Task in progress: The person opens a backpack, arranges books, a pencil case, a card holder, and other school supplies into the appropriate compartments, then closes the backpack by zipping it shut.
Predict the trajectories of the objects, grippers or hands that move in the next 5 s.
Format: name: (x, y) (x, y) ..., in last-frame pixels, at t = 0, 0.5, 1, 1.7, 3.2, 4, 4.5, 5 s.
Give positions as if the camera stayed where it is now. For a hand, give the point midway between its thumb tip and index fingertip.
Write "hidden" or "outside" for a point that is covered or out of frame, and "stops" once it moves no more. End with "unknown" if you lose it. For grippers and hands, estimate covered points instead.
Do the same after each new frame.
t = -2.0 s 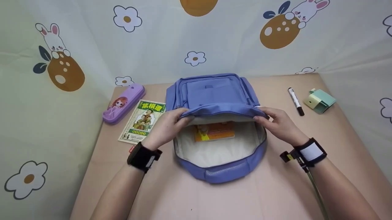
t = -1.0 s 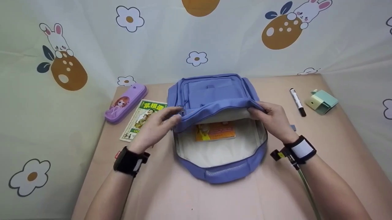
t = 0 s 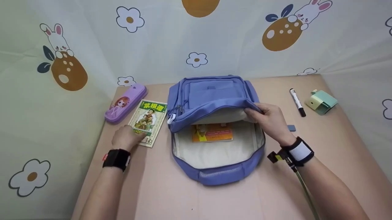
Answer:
green and cream illustrated book: (146, 123) (148, 124) (144, 111) (202, 165) (207, 140) (210, 134) stops
left hand: (137, 138) (132, 136) (123, 121) (171, 157) (185, 146) (188, 140) (190, 131) (177, 143)

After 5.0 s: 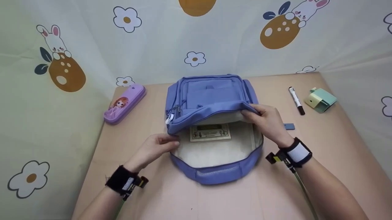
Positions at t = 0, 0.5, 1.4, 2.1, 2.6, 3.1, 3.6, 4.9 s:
left hand: (176, 143) (173, 123) (185, 141) (188, 158) (189, 162) (189, 161) (163, 125) (165, 124)
right hand: (241, 112) (240, 113) (246, 129) (247, 148) (245, 155) (241, 158) (235, 153) (173, 122)

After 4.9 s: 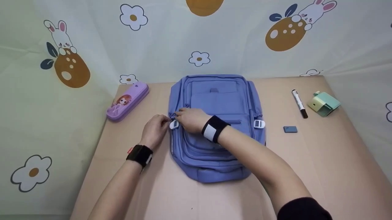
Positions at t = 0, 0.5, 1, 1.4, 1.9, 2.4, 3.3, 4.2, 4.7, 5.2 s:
left hand: (167, 123) (166, 127) (165, 138) (167, 138) (167, 138) (165, 139) (166, 151) (165, 152) (166, 157) (170, 164)
right hand: (175, 121) (177, 123) (176, 123) (176, 125) (195, 165) (202, 162) (201, 160) (228, 165) stops

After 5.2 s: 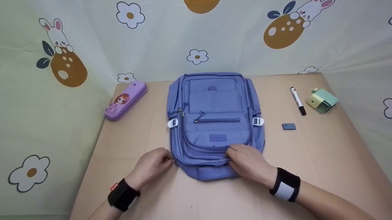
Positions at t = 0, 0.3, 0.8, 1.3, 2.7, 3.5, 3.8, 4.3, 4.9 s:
left hand: (169, 163) (168, 162) (168, 163) (180, 170) (197, 174) (198, 170) (198, 163) (200, 154) (201, 153)
right hand: (226, 161) (233, 163) (246, 160) (245, 154) (250, 153) (252, 153) (251, 153) (250, 148) (214, 168)

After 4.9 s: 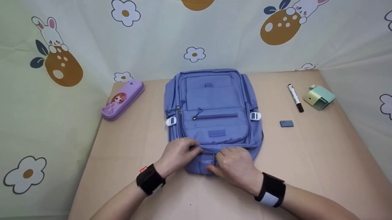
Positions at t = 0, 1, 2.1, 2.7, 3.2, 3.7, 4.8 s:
left hand: (199, 151) (199, 153) (220, 154) (219, 155) (232, 155) (235, 151) (233, 152)
right hand: (213, 165) (244, 157) (241, 158) (262, 149) (263, 148) (262, 148) (264, 131)

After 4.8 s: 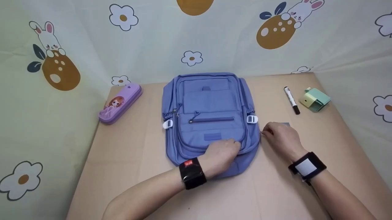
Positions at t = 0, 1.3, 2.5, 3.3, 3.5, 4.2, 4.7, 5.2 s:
left hand: (231, 155) (232, 156) (232, 158) (225, 154) (201, 134) (170, 115) stops
right hand: (261, 133) (256, 118) (259, 114) (250, 130) (249, 132) (241, 124) (191, 115) (176, 110)

